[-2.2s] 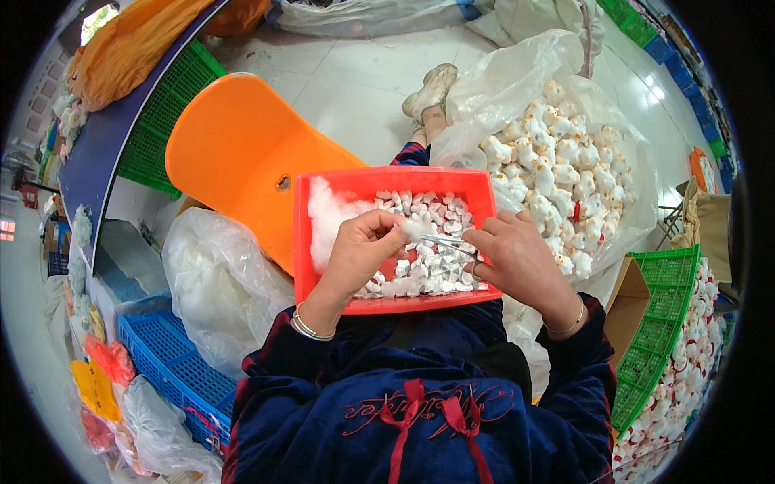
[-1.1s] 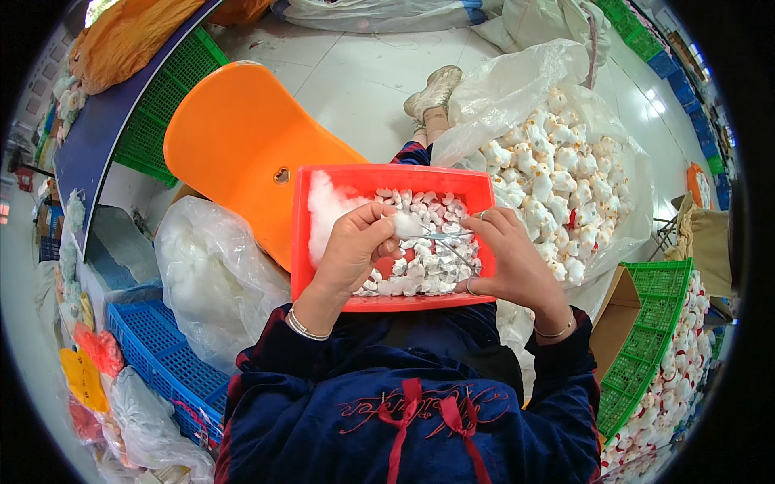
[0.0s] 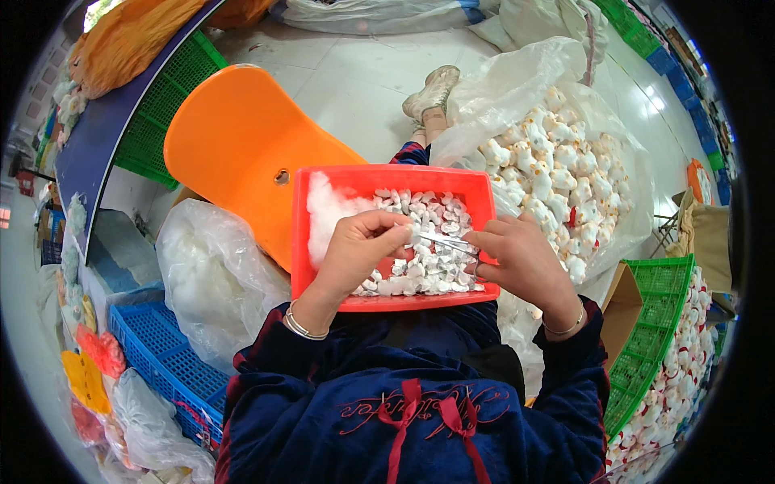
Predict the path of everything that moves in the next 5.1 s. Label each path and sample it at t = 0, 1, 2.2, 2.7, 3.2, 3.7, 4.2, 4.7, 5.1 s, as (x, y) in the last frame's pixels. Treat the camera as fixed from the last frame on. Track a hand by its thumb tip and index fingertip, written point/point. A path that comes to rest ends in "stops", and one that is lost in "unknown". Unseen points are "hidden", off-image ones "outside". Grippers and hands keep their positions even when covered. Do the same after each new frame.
metal forceps: (448, 242) (439, 243) (442, 239) (438, 245) (417, 254) (435, 232) (420, 246) (432, 240) (441, 240)
small white fabric toy part: (409, 229) (402, 232) (395, 222) (401, 220) (404, 201) (390, 204) (390, 213) (396, 223) (394, 226)
left hand: (402, 226)/(407, 223) (399, 230)/(404, 225) (383, 218)/(389, 211) (398, 223)/(403, 212) (401, 218)/(399, 200) (394, 212)/(397, 203) (396, 221)/(395, 219) (392, 222)/(399, 215) (380, 219)/(390, 215)
right hand: (473, 272)/(469, 245) (473, 272)/(467, 241) (469, 271)/(469, 229) (457, 281)/(458, 257) (405, 288)/(412, 280) (439, 273)/(454, 240) (427, 285)/(433, 262) (456, 271)/(457, 241) (466, 275)/(467, 233)

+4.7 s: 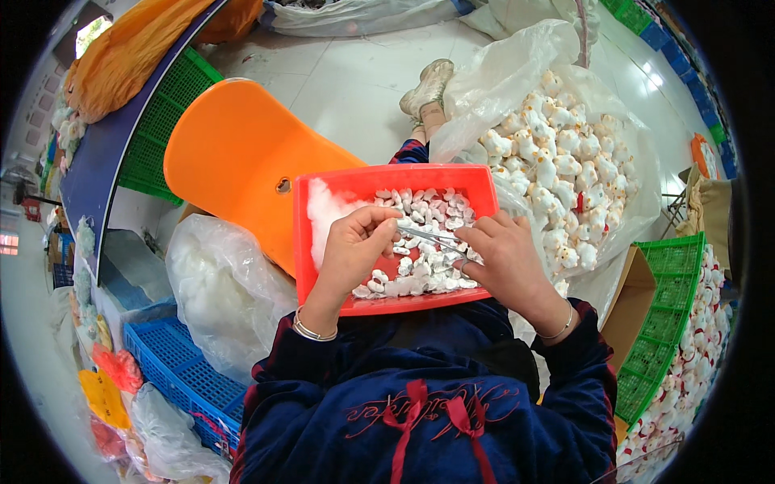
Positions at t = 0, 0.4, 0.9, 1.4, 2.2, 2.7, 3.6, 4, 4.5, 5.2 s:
metal forceps: (434, 238) (443, 237) (444, 242) (443, 238) (455, 207) (420, 230) (438, 214) (419, 249) stops
small white fabric toy part: (396, 224) (394, 227) (400, 228) (400, 220) (406, 232) (421, 238) (400, 225) (383, 214) stops
left hand: (392, 223)/(399, 216) (380, 221)/(389, 216) (391, 227)/(399, 223) (405, 232)/(413, 215) (409, 241)/(417, 228) (419, 246)/(421, 241) (397, 230)/(401, 220) (385, 221)/(382, 210) (387, 223)/(394, 207) (377, 220)/(385, 208)
right hand: (461, 268)/(459, 237) (471, 271)/(469, 229) (474, 267)/(471, 240) (466, 266)/(465, 239) (445, 255)/(451, 232) (430, 249)/(433, 234) (434, 261)/(443, 239) (430, 288)/(438, 265) (426, 292)/(436, 277) (432, 282)/(443, 261)

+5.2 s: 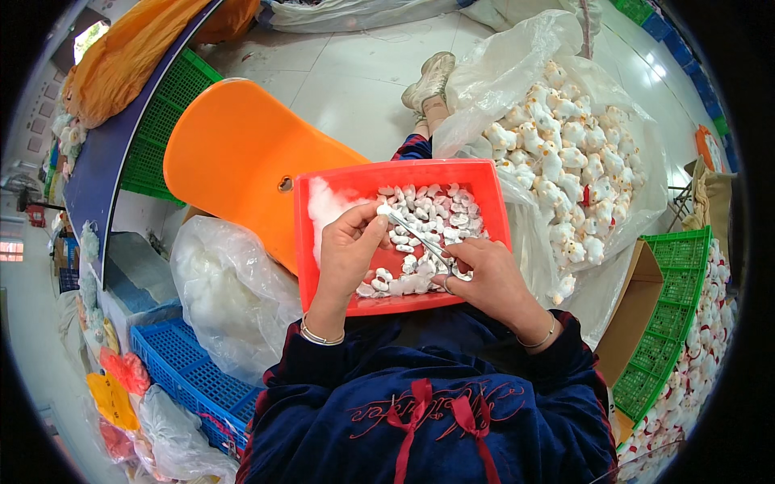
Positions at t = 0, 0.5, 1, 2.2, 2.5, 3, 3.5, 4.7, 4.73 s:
metal forceps: (425, 242) (432, 242) (441, 237) (445, 241) (444, 203) (469, 192) (461, 197) (434, 243) (434, 243)
small white fabric toy part: (385, 212) (393, 215) (393, 213) (395, 222) (419, 229) (426, 230) (428, 240) (383, 245) (383, 245)
left hand: (380, 218)/(388, 206) (390, 220)/(397, 211) (389, 218)/(395, 211) (394, 222)/(400, 220) (407, 226)/(413, 227) (413, 232)/(417, 224) (417, 243)/(421, 234) (351, 240)/(358, 227) (350, 239)/(357, 227)
right hand: (437, 280)/(448, 258) (446, 277)/(452, 253) (462, 274)/(465, 239) (461, 274)/(467, 255) (428, 245)/(434, 233) (438, 233)/(438, 220) (436, 244)/(434, 231) (464, 260)/(458, 243) (464, 262)/(458, 242)

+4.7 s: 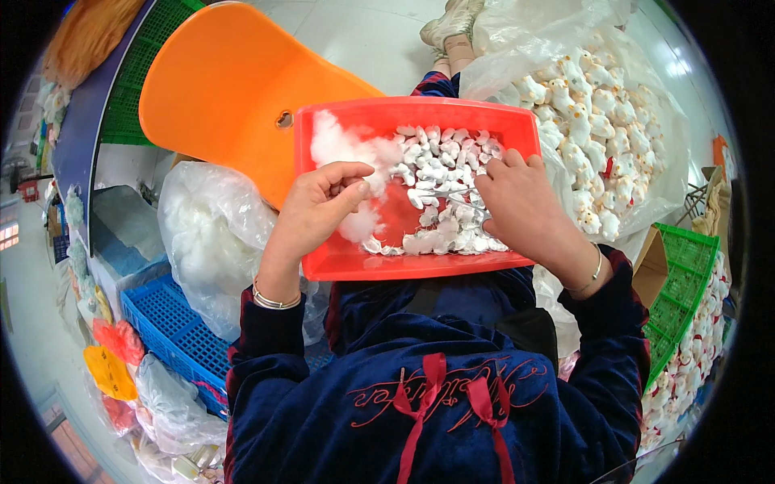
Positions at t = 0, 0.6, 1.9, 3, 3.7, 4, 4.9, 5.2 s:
metal forceps: (458, 197) (454, 206) (475, 214) (470, 221) (471, 220) (469, 219) (465, 226) (464, 225)
small white fabric toy part: hidden hidden (419, 206) (429, 203) (424, 194) (428, 198) (426, 198) (427, 191)
left hand: (362, 188)/(371, 172) (383, 202)/(388, 187) (414, 213)/(415, 198) (424, 202)/(428, 200) (413, 190)/(424, 188) (418, 191)/(429, 194) (419, 197)/(419, 192) (421, 198)/(420, 190)
right hand: (491, 223)/(486, 199) (489, 228)/(484, 206) (516, 241)/(507, 216) (502, 257)/(501, 205) (507, 257)/(502, 231) (497, 258)/(498, 231) (476, 282)/(481, 238) (475, 284)/(478, 247)

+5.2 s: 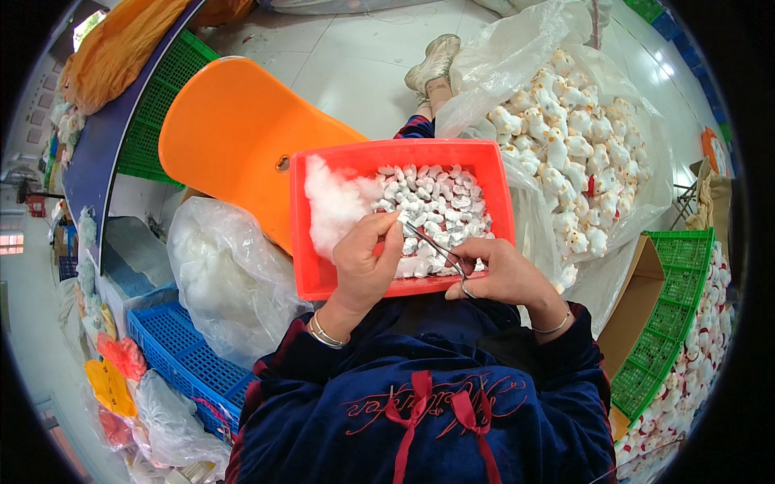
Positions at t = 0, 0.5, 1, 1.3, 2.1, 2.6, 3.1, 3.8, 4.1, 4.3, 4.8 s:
metal forceps: (438, 248) (450, 257) (462, 260) (463, 266) (463, 251) (455, 248) (453, 251) (449, 255) (447, 256) (444, 256) (458, 270)
small white fabric toy part: (402, 219) (417, 240) (416, 242) (406, 248) (413, 221) (410, 222) (416, 229) (410, 225) (411, 227) (407, 224) (421, 247)
left hand: (396, 225)/(395, 218) (420, 238)/(423, 241) (414, 237)/(418, 235) (400, 245)/(403, 244) (409, 221)/(418, 223) (406, 216)/(414, 216) (410, 222)/(418, 223) (402, 221)/(406, 213) (405, 227)/(408, 220) (403, 231)/(406, 223) (425, 251)/(427, 253)
right hand: (451, 300)/(454, 267) (467, 295)/(473, 270) (482, 298)/(491, 275) (486, 301)/(495, 278) (495, 283)/(498, 253) (486, 283)/(482, 263) (472, 286)/(478, 265) (457, 294)/(473, 276) (454, 303)/(471, 279) (451, 304)/(469, 281) (472, 311)/(482, 295)

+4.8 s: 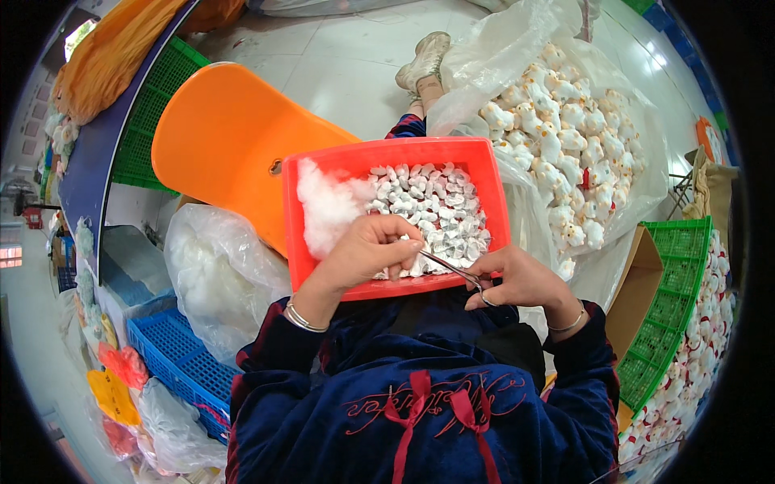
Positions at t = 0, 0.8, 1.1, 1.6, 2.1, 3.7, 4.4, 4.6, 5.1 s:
metal forceps: (453, 267) (463, 283) (458, 281) (459, 276) (463, 270) (479, 272) (484, 270) (481, 270) (478, 263)
small white fabric toy part: (415, 246) (422, 265) (414, 259) (412, 252) (418, 247) (437, 250) (444, 249) (442, 249) (432, 226)
left hand: (419, 250)/(421, 252) (413, 269)/(420, 263) (400, 265)/(404, 261) (407, 267)/(413, 255) (413, 253)/(427, 246) (436, 261)/(442, 254) (437, 251)/(447, 249) (436, 252)/(441, 250) (427, 229)/(430, 218)
right hand: (468, 308)/(478, 292) (478, 320)/(484, 307) (479, 322)/(486, 310) (478, 318)/(487, 307) (483, 314)/(490, 297) (500, 311)/(507, 303) (505, 307)/(511, 300) (503, 307)/(510, 300) (491, 306)/(503, 305)

